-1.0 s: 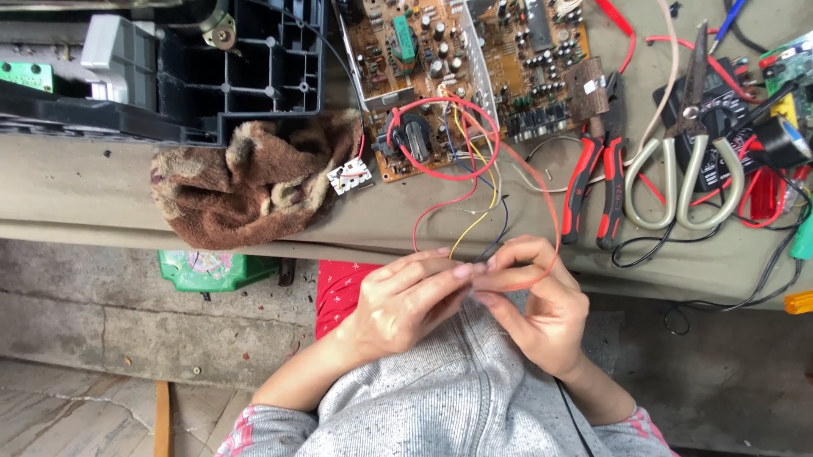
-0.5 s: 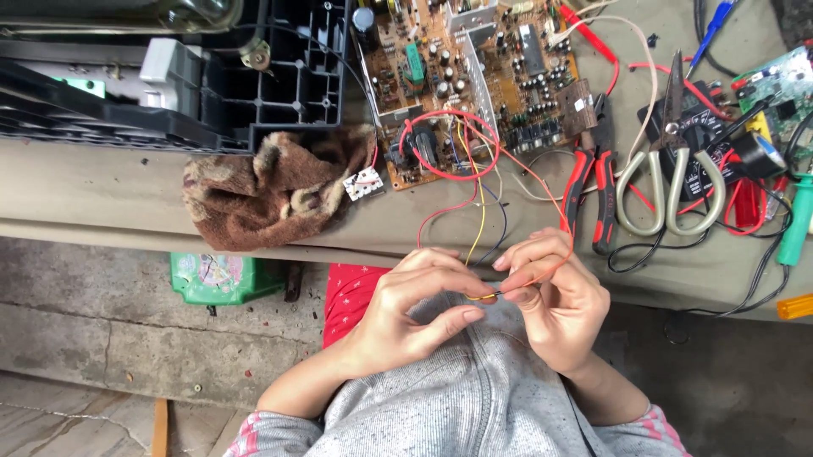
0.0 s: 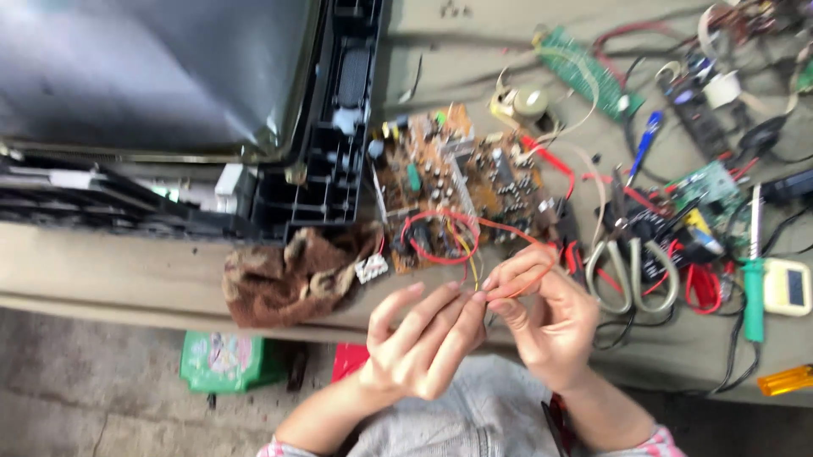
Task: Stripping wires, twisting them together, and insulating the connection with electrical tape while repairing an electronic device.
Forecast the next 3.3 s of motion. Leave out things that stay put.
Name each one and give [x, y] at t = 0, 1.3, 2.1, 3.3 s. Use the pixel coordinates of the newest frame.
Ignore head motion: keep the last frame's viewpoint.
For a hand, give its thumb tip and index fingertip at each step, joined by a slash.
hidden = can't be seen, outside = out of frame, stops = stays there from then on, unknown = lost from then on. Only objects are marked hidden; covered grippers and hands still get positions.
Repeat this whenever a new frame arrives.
left hand: [483, 320]/[482, 301] [472, 312]/[475, 318] [478, 301]/[473, 297] [472, 299]/[474, 292]

